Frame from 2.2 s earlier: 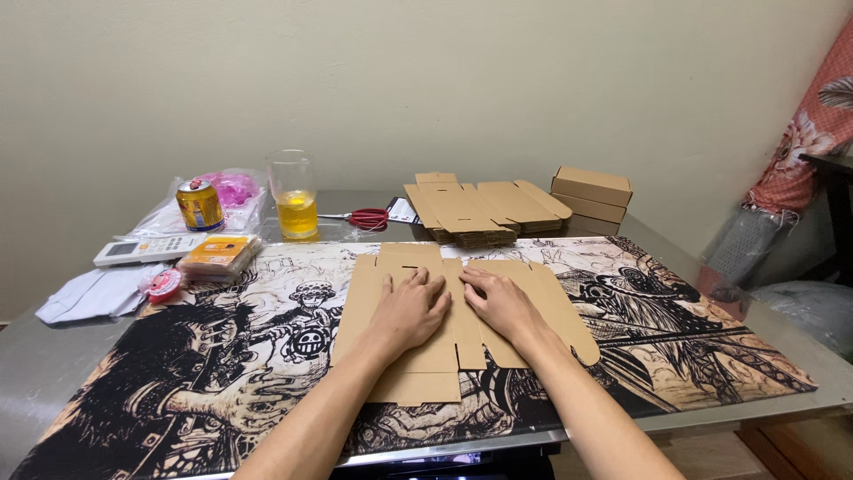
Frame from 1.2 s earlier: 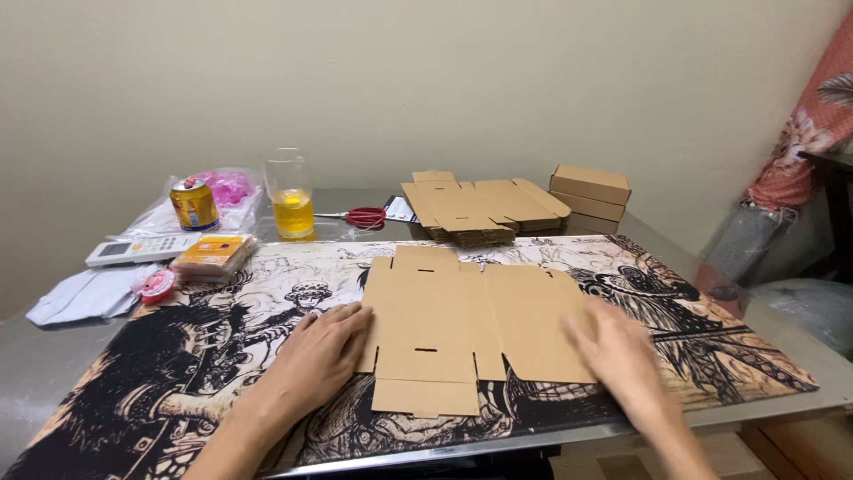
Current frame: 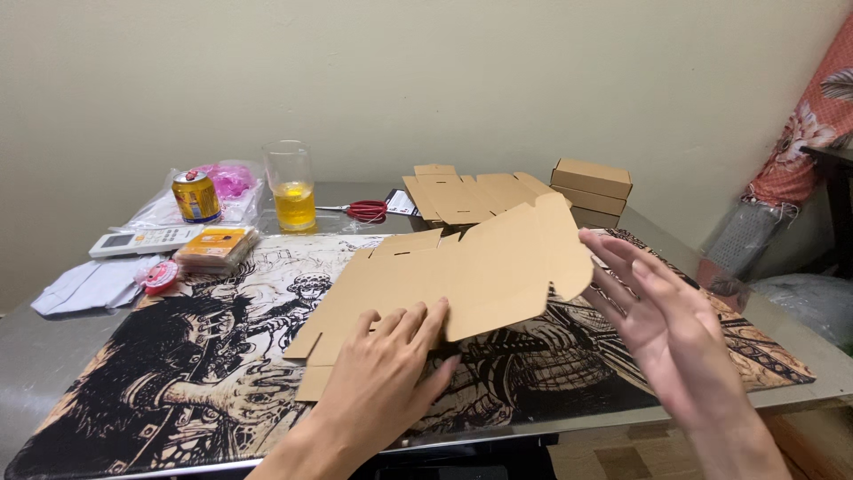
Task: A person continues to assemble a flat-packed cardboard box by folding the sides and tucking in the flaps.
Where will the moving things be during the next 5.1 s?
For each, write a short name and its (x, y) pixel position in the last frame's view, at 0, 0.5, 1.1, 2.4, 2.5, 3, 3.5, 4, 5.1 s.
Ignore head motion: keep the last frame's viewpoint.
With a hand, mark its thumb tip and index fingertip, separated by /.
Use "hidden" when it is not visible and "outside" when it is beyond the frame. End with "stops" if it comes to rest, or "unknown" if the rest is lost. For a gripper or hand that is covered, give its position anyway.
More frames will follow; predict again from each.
flat brown cardboard box blank: (446, 287) (432, 255) (389, 258) (479, 219) (472, 223) (444, 215) (449, 209) (455, 214) (451, 223)
left hand: (459, 360)/(444, 305) (391, 297)/(418, 259) (241, 190)/(275, 199) (424, 316)/(426, 307) (428, 313)/(435, 310) (418, 306)/(427, 318) (424, 310)/(433, 324) (427, 311)/(439, 330) (424, 312)/(430, 323)
right hand: (634, 269)/(602, 241) (626, 292)/(590, 258) (571, 296)/(552, 291) (562, 303)/(563, 304) (559, 308)/(570, 313) (548, 306)/(544, 303) (546, 307)/(550, 306) (551, 303)/(549, 305) (543, 308)/(555, 315)

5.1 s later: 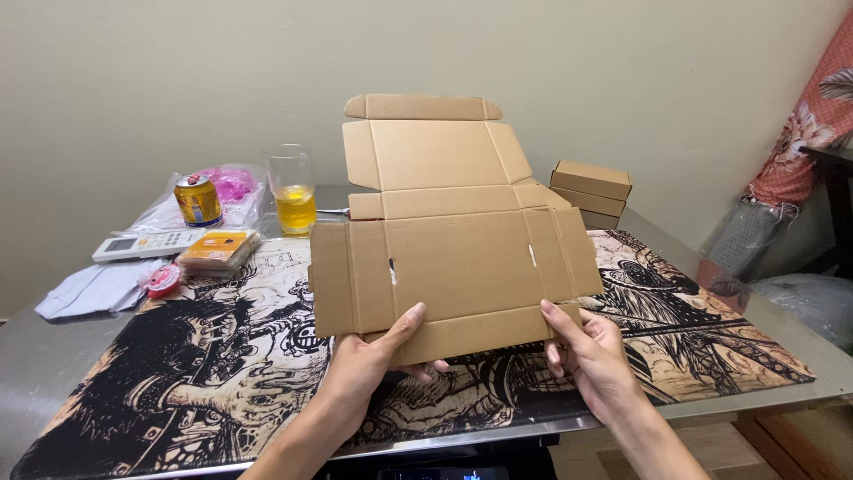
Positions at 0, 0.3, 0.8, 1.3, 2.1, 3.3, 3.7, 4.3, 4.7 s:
flat brown cardboard box blank: (450, 224) (445, 224) (446, 230) (442, 227) (441, 224) (463, 247) (467, 253) (468, 256) (477, 219)
left hand: (424, 313)/(431, 323) (420, 308)/(428, 318) (417, 308)/(425, 319) (416, 308)/(422, 311) (416, 307)/(425, 312) (448, 341)/(457, 339) (436, 317)/(444, 324) (445, 329)/(453, 323) (440, 327)/(450, 318)
right hand: (542, 308)/(554, 315) (538, 307)/(542, 316) (543, 306)/(546, 325) (540, 309)/(550, 341) (543, 308)/(545, 341) (550, 309)/(538, 322) (545, 309)/(536, 303) (557, 304)/(552, 313) (556, 305)/(548, 311)

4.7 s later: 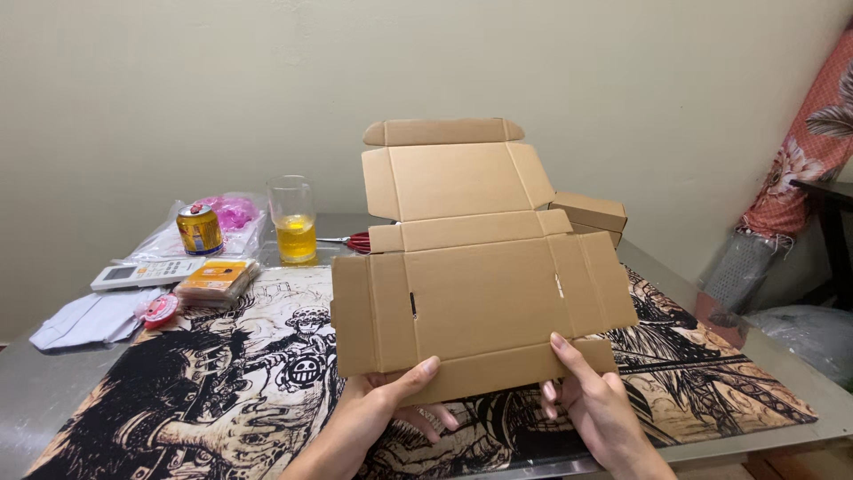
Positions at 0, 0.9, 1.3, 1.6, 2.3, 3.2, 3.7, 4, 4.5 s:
flat brown cardboard box blank: (475, 253) (458, 249) (459, 258) (469, 262) (472, 260) (484, 264) (491, 262) (460, 311) (443, 311)
left hand: (438, 362)/(448, 353) (426, 353)/(436, 388) (434, 358)/(449, 385) (439, 362)/(450, 383) (453, 377)/(459, 378) (417, 350)/(417, 336) (437, 363)/(429, 339) (350, 312)/(387, 312) (386, 378)/(400, 358)
right hand: (553, 340)/(545, 345) (546, 340)/(546, 352) (553, 341)/(556, 350) (539, 352)/(540, 388) (537, 357)/(544, 392) (543, 351)/(549, 381) (549, 349)/(555, 380) (548, 362)/(546, 372) (544, 375)/(535, 363)

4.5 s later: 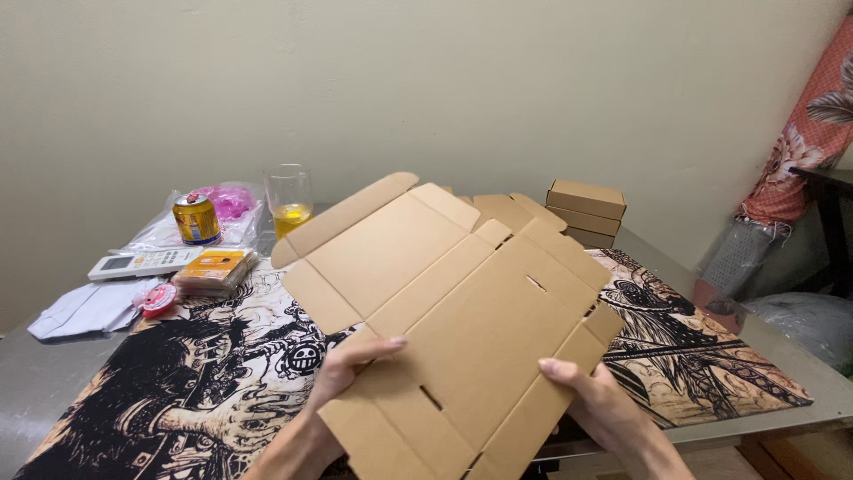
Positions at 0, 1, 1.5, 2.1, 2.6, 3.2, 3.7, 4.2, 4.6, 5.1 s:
flat brown cardboard box blank: (443, 300) (424, 282) (420, 283) (399, 275) (395, 264) (392, 268) (399, 274) (408, 259) (420, 245) (419, 231)
left hand: (386, 367)/(399, 347) (425, 342)/(419, 327) (435, 349)/(429, 338) (431, 341)/(409, 337) (430, 345)/(362, 351) (444, 352)/(444, 339) (448, 358)/(440, 335) (462, 388)/(450, 350) (469, 387)/(468, 391) (468, 384)/(460, 367)
right hand: (543, 363)/(535, 351) (535, 351)/(520, 339) (530, 359)/(515, 347) (523, 351)/(525, 377) (523, 355)/(519, 381) (525, 353)/(518, 378) (514, 370)/(506, 366) (524, 355)/(517, 340) (533, 348)/(524, 332) (532, 348)/(527, 333)

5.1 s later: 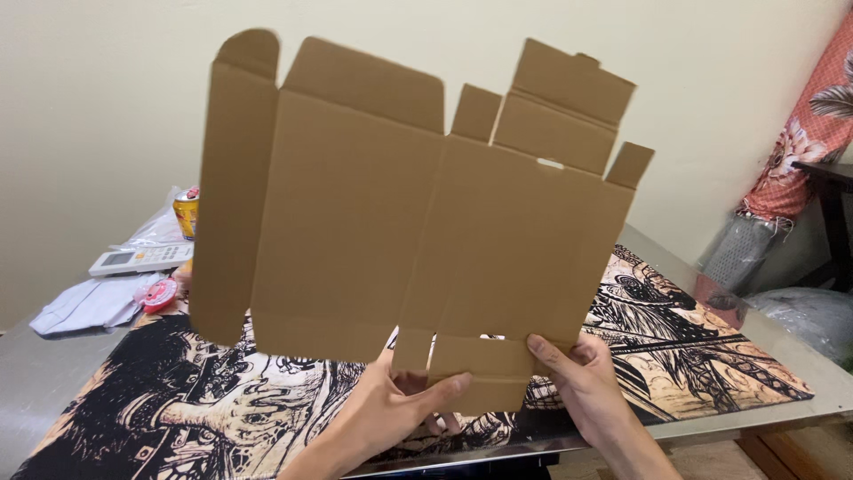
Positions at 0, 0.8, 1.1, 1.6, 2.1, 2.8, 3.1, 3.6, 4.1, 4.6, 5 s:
flat brown cardboard box blank: (420, 227) (407, 233) (403, 239) (432, 245) (449, 238) (481, 243) (501, 249) (520, 252) (507, 255) (505, 269) (500, 266)
left hand: (469, 380)/(461, 362) (395, 304)/(402, 321) (404, 304)/(413, 319) (419, 319)/(407, 328) (406, 322)/(443, 328) (455, 363)/(454, 329) (464, 376)/(472, 361) (479, 404)/(479, 386) (455, 373)/(423, 323) (468, 404)/(463, 365) (476, 405)/(458, 408)
right hand: (533, 344)/(528, 328) (506, 360)/(505, 350) (512, 351)/(508, 345) (559, 323)/(563, 305) (563, 321)/(583, 326) (559, 321)/(566, 315) (584, 303)/(604, 288) (567, 316)/(566, 307) (565, 318)/(553, 306) (566, 314)/(560, 302) (567, 310)/(566, 305)

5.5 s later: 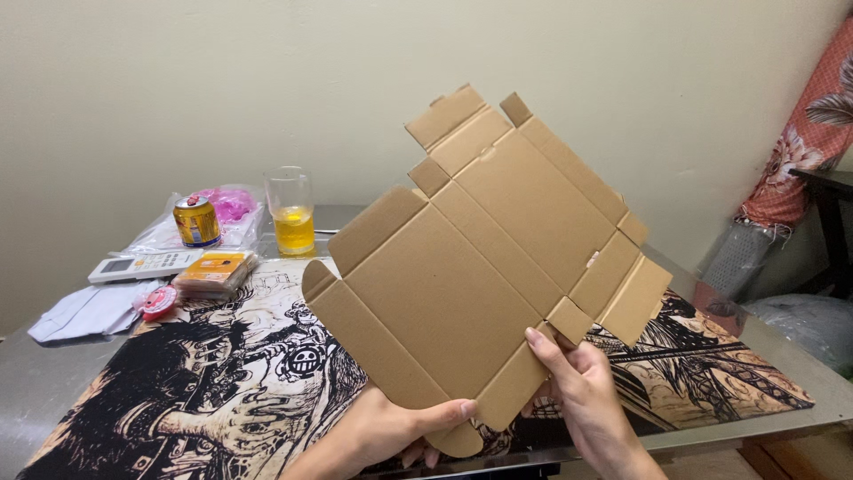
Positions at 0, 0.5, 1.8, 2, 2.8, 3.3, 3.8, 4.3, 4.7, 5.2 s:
flat brown cardboard box blank: (482, 264) (493, 261) (510, 243) (519, 247) (478, 215) (461, 239) (459, 218) (481, 212) (479, 216) (474, 226)
left hand: (476, 406)/(453, 428) (474, 406)/(455, 416) (476, 424)/(463, 437) (470, 393)/(462, 414) (444, 356)/(447, 379) (420, 332)/(421, 327) (424, 333)/(415, 309) (426, 335)/(462, 337) (442, 358)/(460, 349) (441, 357)/(450, 348)
right hand: (533, 336)/(520, 339) (516, 347)/(516, 361) (518, 368)/(513, 359) (508, 380)/(511, 393) (500, 388)/(499, 386) (525, 381)/(523, 380) (515, 348)/(503, 343) (567, 326)/(557, 334) (574, 318)/(568, 341) (581, 319)/(580, 343)

